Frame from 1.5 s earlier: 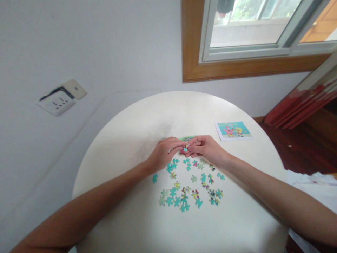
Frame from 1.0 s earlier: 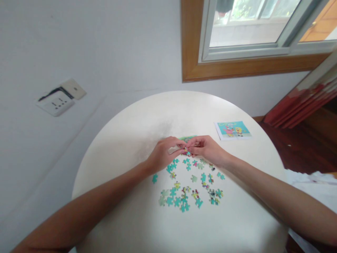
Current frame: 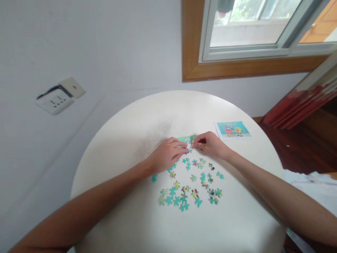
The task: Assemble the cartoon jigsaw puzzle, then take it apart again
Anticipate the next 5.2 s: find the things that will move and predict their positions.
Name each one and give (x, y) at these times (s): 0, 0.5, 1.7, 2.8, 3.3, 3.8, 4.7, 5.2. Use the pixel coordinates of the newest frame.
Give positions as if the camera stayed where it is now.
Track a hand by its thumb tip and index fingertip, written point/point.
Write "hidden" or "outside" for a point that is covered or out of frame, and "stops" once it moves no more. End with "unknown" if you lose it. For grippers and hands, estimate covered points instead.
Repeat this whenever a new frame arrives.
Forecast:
teal puzzle piece with orange-red tip: hidden hidden hidden hidden (174, 151) (175, 152) (178, 154) (165, 153)
left hand: (183, 154)/(190, 153) (180, 154)/(190, 154) (183, 153)/(184, 153) (177, 154)/(174, 151) (174, 150)/(174, 149) (176, 147)/(177, 147) (178, 153)/(178, 154) (167, 152)/(165, 151)
right hand: (194, 145)/(194, 149) (192, 146)/(191, 148) (186, 150)/(187, 151) (190, 147)/(188, 149) (190, 148)/(187, 150) (189, 148)/(187, 150) (190, 147)/(189, 149) (191, 145)/(190, 148)

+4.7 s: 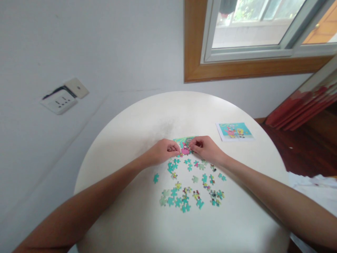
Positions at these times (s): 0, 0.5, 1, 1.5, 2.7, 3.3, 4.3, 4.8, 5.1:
teal puzzle piece with orange-red tip: (180, 155) (167, 153) (160, 162) hidden hidden (162, 162) hidden hidden hidden
dark multicolored puzzle piece: (206, 186) (206, 186) (206, 186) (206, 186) (206, 186) (206, 186) (206, 189) (206, 191) (198, 165)
left hand: (180, 153)/(180, 154) (169, 152)/(167, 151) (161, 158)/(160, 156) (172, 163)/(173, 164) (176, 162)/(176, 165) (183, 149)/(183, 137) (185, 154)/(185, 136) (186, 151)/(185, 137) (182, 147)/(184, 139)
right hand: (191, 148)/(190, 150) (193, 146)/(192, 148) (197, 142)/(196, 145) (202, 139)/(200, 142) (203, 137)/(202, 140) (203, 138)/(201, 140) (208, 191)/(213, 189) (210, 190)/(206, 192) (202, 165)/(198, 167)

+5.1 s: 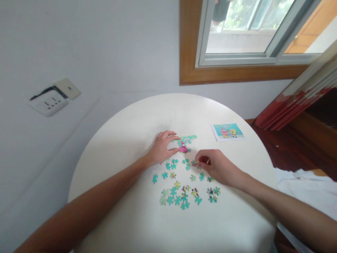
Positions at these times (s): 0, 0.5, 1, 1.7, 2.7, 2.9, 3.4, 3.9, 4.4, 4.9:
dark multicolored puzzle piece: (196, 164) (182, 151) (182, 152) stops
left hand: (179, 148)/(181, 139) (179, 151)/(181, 150) (179, 151)/(182, 150) (179, 151)/(182, 149) (181, 149)/(184, 142) (184, 152)/(182, 138) (183, 153)/(183, 138) (180, 146)/(180, 137) (175, 141)/(178, 137) (174, 142)/(179, 138)
right hand: (199, 164)/(195, 166) (184, 153)/(182, 156) (182, 155)/(181, 153) (183, 157)/(180, 155) (198, 140)/(193, 139) (197, 140)/(193, 138) (198, 140)/(193, 138) (197, 140)/(193, 139) (196, 166)/(195, 165) (196, 166)/(191, 165)

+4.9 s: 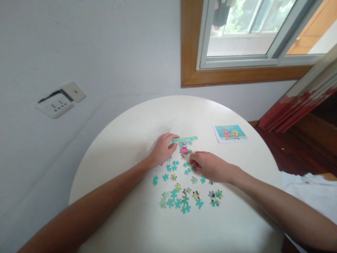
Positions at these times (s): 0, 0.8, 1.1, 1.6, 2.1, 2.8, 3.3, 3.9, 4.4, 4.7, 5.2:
teal and pink puzzle piece: (193, 167) (193, 167) (191, 166) (190, 160) (190, 158) (178, 147) stops
left hand: (176, 144)/(180, 139) (175, 144)/(181, 141) (178, 144)/(182, 140) (190, 160)/(192, 162) (189, 158)/(189, 161) (178, 147)/(178, 148) (177, 148)/(176, 148) (178, 150)/(180, 149) (170, 145)/(181, 148) (169, 144)/(181, 147) (165, 138)/(174, 139)
right hand: (198, 168)/(193, 167) (199, 168)/(195, 169) (197, 168)/(195, 168) (192, 162)/(190, 153) (191, 157)/(188, 150) (195, 148)/(192, 148) (194, 148)/(192, 150) (195, 150)/(185, 149) (197, 148)/(187, 147) (199, 145)/(191, 145) (201, 145)/(193, 144)

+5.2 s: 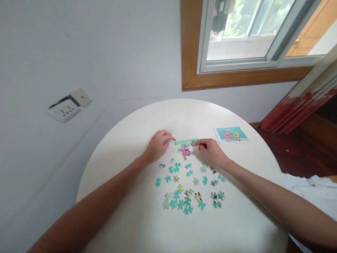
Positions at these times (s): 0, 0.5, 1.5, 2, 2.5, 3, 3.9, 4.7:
left hand: (167, 140)/(176, 141) (162, 164)/(163, 164) unknown
right hand: (203, 147)/(195, 146) (203, 147)/(195, 147) (203, 147)/(198, 149) (201, 153)/(201, 157) (205, 152)/(204, 155) (208, 155)/(207, 158) (199, 164)/(203, 168) (199, 141)/(199, 147)

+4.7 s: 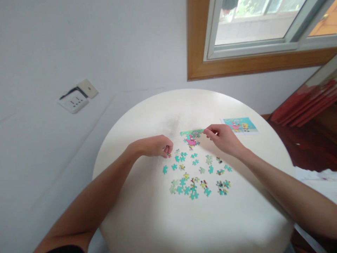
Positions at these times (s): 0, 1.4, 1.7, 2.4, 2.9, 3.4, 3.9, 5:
teal puzzle piece with orange-red tip: (168, 155) (190, 146) (191, 146) (200, 134) (200, 134) (197, 137) (196, 139) (198, 140)
left hand: (167, 157)/(168, 156) (191, 147)/(193, 143) (193, 144)/(192, 141) (190, 145)/(195, 141) (189, 147)/(194, 140) (188, 145)/(195, 143) (187, 146)/(195, 143) (184, 144)/(195, 143)
right hand: (205, 131)/(205, 137) (192, 149)/(191, 148) (192, 150)/(192, 145) (201, 135)/(198, 133) (201, 136)/(199, 133) (199, 139)/(196, 138) (198, 141)/(195, 141) (205, 141)/(196, 143)

